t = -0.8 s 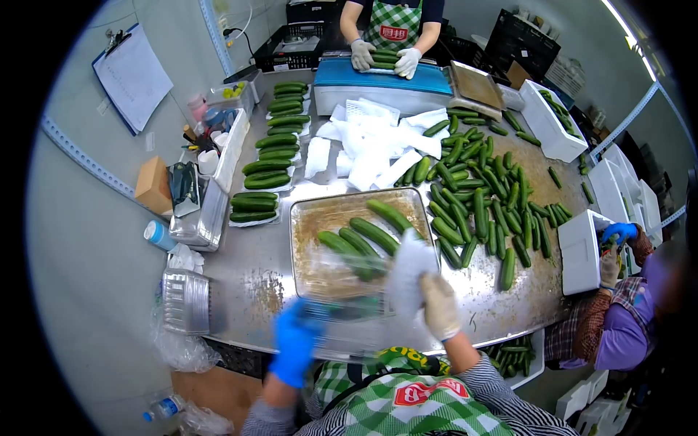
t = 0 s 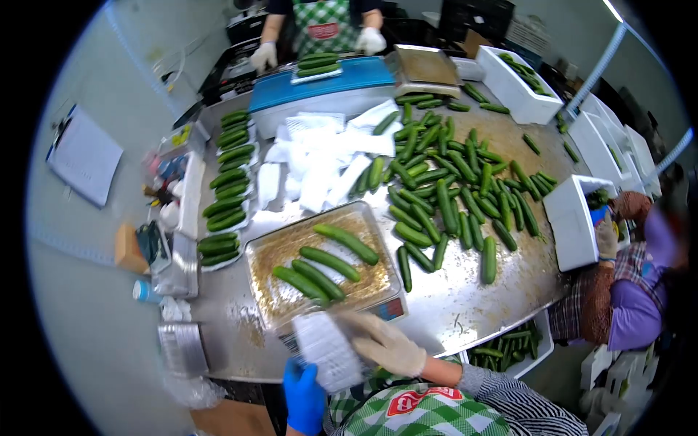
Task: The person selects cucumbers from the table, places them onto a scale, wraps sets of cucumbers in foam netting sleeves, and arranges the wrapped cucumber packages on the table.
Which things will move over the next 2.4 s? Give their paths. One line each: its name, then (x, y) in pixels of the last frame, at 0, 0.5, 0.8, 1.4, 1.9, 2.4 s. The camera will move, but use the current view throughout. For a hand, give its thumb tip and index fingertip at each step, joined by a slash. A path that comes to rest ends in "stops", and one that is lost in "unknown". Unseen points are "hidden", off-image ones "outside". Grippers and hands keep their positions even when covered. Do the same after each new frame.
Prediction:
white foam sleeve: (327, 349) (402, 351) (423, 335) (433, 327) (432, 329) (418, 366)
clear plastic tray: (322, 351) (407, 354) (425, 338) (432, 330) (430, 332) (417, 370)
long light green cucumber: (347, 243) (363, 219) (409, 220) (411, 226) stops
green cucumber: hidden hidden hidden hidden (353, 228) (337, 244)
left hand: (313, 364)/(309, 355) (396, 381)/(400, 368) (415, 364)/(418, 351) (421, 359)/(433, 341) (425, 361)/(439, 347) (415, 383)/(420, 375)
right hand: (353, 347)/(345, 313) (382, 238)/(387, 210) (421, 235)/(427, 218) (466, 178)/(472, 167) (377, 240)/(371, 222) (409, 366)/(401, 352)

